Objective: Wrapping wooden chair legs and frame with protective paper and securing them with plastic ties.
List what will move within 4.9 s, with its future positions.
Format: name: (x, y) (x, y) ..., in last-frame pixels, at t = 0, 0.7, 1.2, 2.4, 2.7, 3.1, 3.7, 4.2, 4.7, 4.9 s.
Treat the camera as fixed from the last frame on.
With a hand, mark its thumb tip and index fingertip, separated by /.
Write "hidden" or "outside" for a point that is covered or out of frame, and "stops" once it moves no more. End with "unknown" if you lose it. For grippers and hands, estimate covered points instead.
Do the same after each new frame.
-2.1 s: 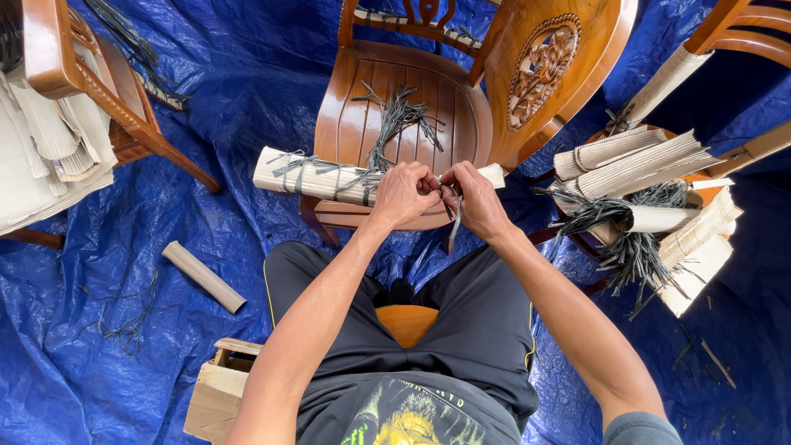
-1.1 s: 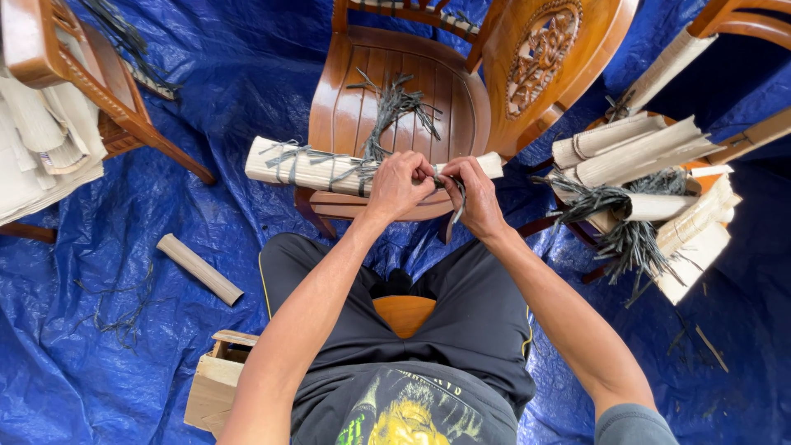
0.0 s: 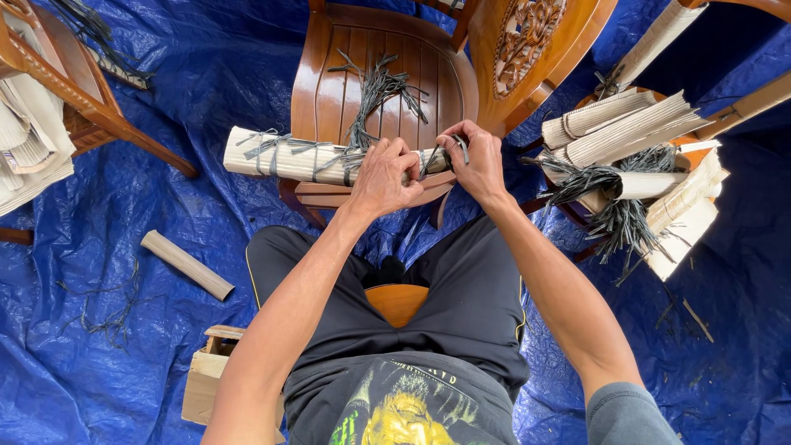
bundle of dark plastic ties: (376, 90) (376, 90) (373, 96) (412, 95) (419, 100) (416, 108) (410, 118) (392, 122) (380, 118) (374, 114)
grey plastic tie strip: (438, 153) (426, 166) stops
left hand: (415, 186)/(409, 180) (366, 100)/(365, 99) (370, 129)/(369, 123) (399, 112)/(396, 101) (403, 121)/(401, 109) (406, 129)/(403, 115) (398, 137)/(394, 123) (381, 134)/(377, 122) (366, 131)/(361, 118) (358, 126)/(353, 114)
right hand: (441, 135)/(446, 137) (432, 98)/(439, 106) (441, 101)/(450, 104) (437, 119)/(431, 97) (431, 124)/(429, 93) (433, 126)/(435, 93) (437, 130)/(452, 89) (440, 132)/(465, 80) stops

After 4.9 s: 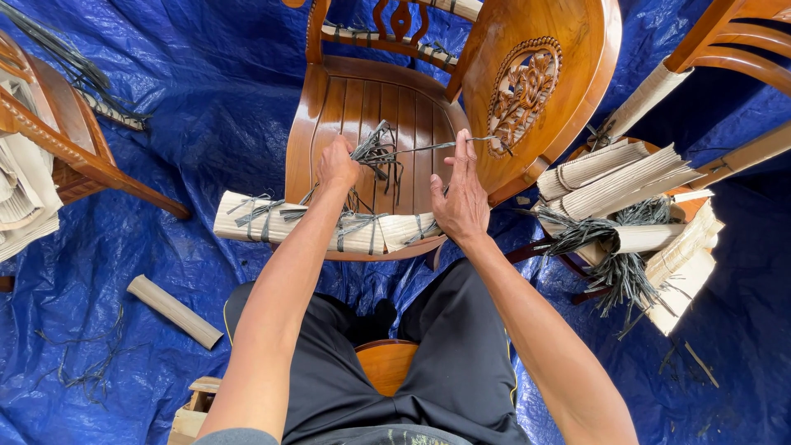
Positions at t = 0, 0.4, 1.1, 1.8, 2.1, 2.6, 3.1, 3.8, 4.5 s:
bundle of dark plastic ties: (368, 152) (367, 151) (362, 144) (385, 150) (375, 153) stops
grey plastic tie strip: (447, 145) (451, 143) (458, 140) (462, 140) (462, 138) (464, 128) (491, 255) (418, 206) (413, 218)
left hand: (352, 162)/(347, 150) (349, 162)/(346, 151) (347, 155)/(341, 145) (362, 144)/(354, 132) (385, 163)/(380, 155) (408, 242)/(395, 198) (402, 232)/(395, 200) (404, 232)/(393, 203) (401, 197)/(405, 187)
right hand: (436, 177)/(463, 132) (438, 176)/(471, 128) (441, 175)/(476, 127) (439, 173)/(471, 126) (440, 170)/(470, 122) (442, 161)/(466, 118) (504, 250)/(505, 243) (405, 220)/(400, 222) (398, 228)/(401, 231)

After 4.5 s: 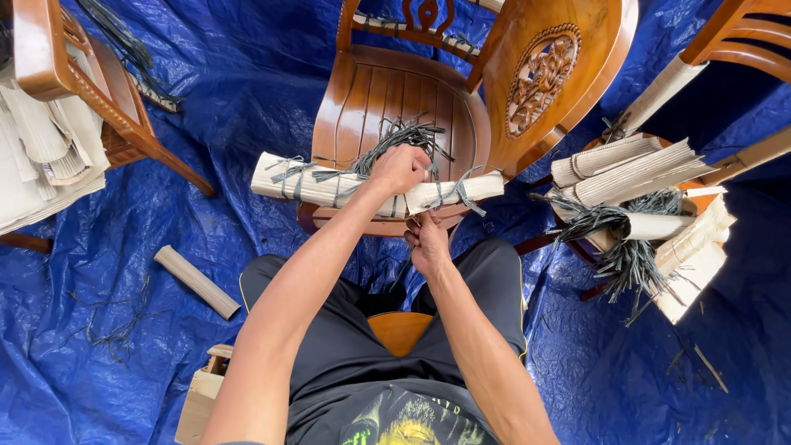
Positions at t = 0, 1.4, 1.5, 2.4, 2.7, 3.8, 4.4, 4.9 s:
grey plastic tie strip: (433, 198) (420, 198) (419, 194) (406, 198) (404, 205) (404, 210) (407, 208) (412, 201)
left hand: (422, 176)/(426, 168) (416, 197)/(412, 193) (415, 199)/(412, 193) (394, 198)/(386, 195) (412, 214)/(400, 197) (409, 215)/(407, 204) (412, 214)/(411, 205) (410, 208)/(410, 190)
right hand: (417, 207)/(420, 210) (430, 197)/(420, 188) (427, 192)/(425, 185) (416, 196)/(417, 191) (412, 200)/(418, 194) (421, 212)/(419, 209) (421, 212)/(421, 201) (427, 208)/(425, 203)

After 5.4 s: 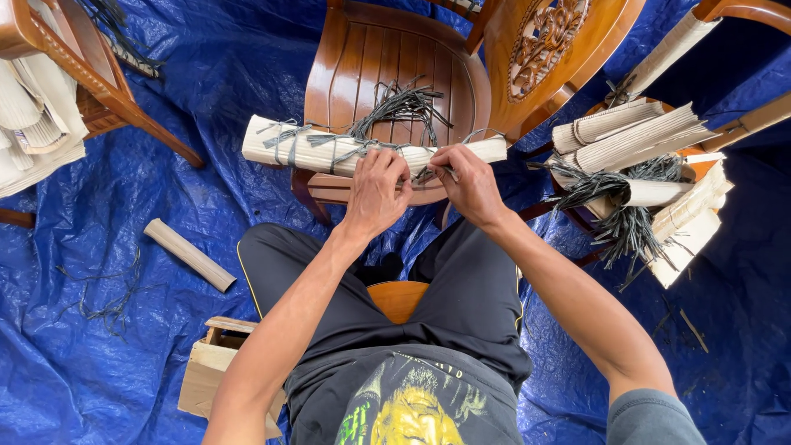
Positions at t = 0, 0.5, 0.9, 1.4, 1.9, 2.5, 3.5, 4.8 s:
left hand: (407, 183)/(403, 179) (422, 176)/(418, 167) (422, 174)/(420, 160) (421, 171)/(411, 169) (414, 175)/(414, 166) (417, 171)/(410, 166) (414, 180)/(402, 183) (420, 182)/(420, 193)
right hand: (432, 170)/(437, 162) (430, 171)/(433, 164) (428, 179)/(436, 168) (429, 180)/(431, 169) (426, 177)/(427, 168) (418, 177)/(420, 166) (427, 165)/(429, 158) (423, 149)/(430, 143)

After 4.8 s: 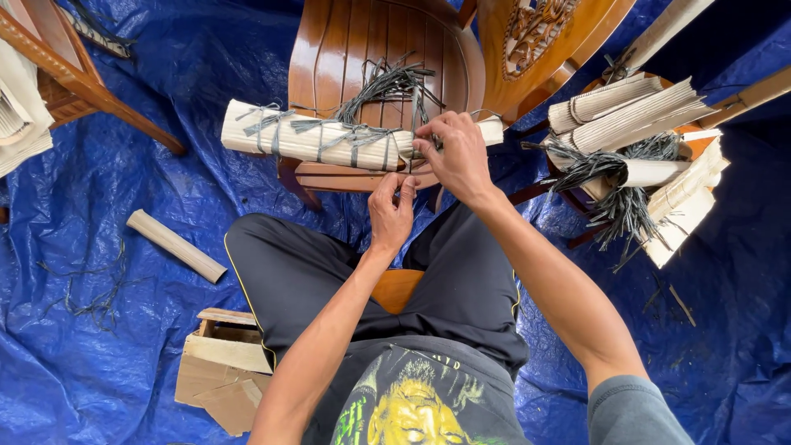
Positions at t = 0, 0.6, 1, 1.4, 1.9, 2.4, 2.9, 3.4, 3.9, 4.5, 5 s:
grey plastic tie strip: (412, 161) (413, 165) (415, 162) (423, 149) (426, 145) (417, 151) (420, 153) (420, 161) stops
left hand: (414, 177)/(413, 187) (412, 179)/(413, 187) (414, 179)/(413, 185) (418, 146)/(413, 146) (419, 136)/(411, 136) (409, 174)/(411, 154) (416, 173)/(415, 149) (416, 173)/(407, 152) (411, 164)/(418, 157) (413, 169)/(414, 162) (412, 164)/(407, 160)
right hand: (416, 142)/(423, 136) (423, 156)/(426, 147) (418, 149)/(423, 144) (422, 147)/(421, 145) (416, 161)/(415, 157) (419, 165)/(425, 169) (424, 171)/(431, 169) (425, 176)/(423, 163) (432, 177)/(424, 161) (425, 175)/(429, 166) (426, 178)/(431, 171)

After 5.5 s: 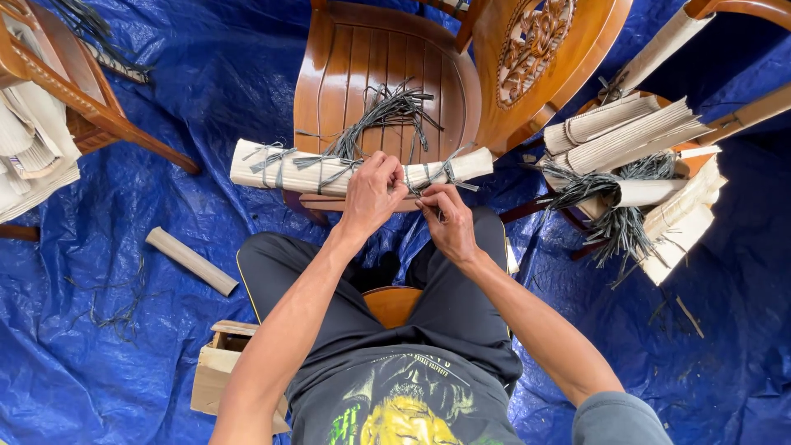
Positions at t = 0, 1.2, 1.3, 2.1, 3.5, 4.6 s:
bundle of dark plastic ties: (386, 109) (384, 132) (386, 133) (384, 101) (396, 102) (405, 125)
grey plastic tie strip: (414, 192) (400, 182) stops
grey plastic tie strip: hidden hidden hidden hidden (317, 71) (401, 99)
left hand: (398, 180)/(394, 177) (322, 146)/(314, 156) (323, 148)/(314, 159) (319, 122)/(312, 131) (279, 62)/(278, 69) (392, 97)/(388, 96)
right hand: (418, 203)/(425, 201) (364, 158)/(359, 151) (362, 156)/(358, 151) (417, 108)/(414, 95) (429, 115)/(430, 108) (423, 102)/(403, 89)

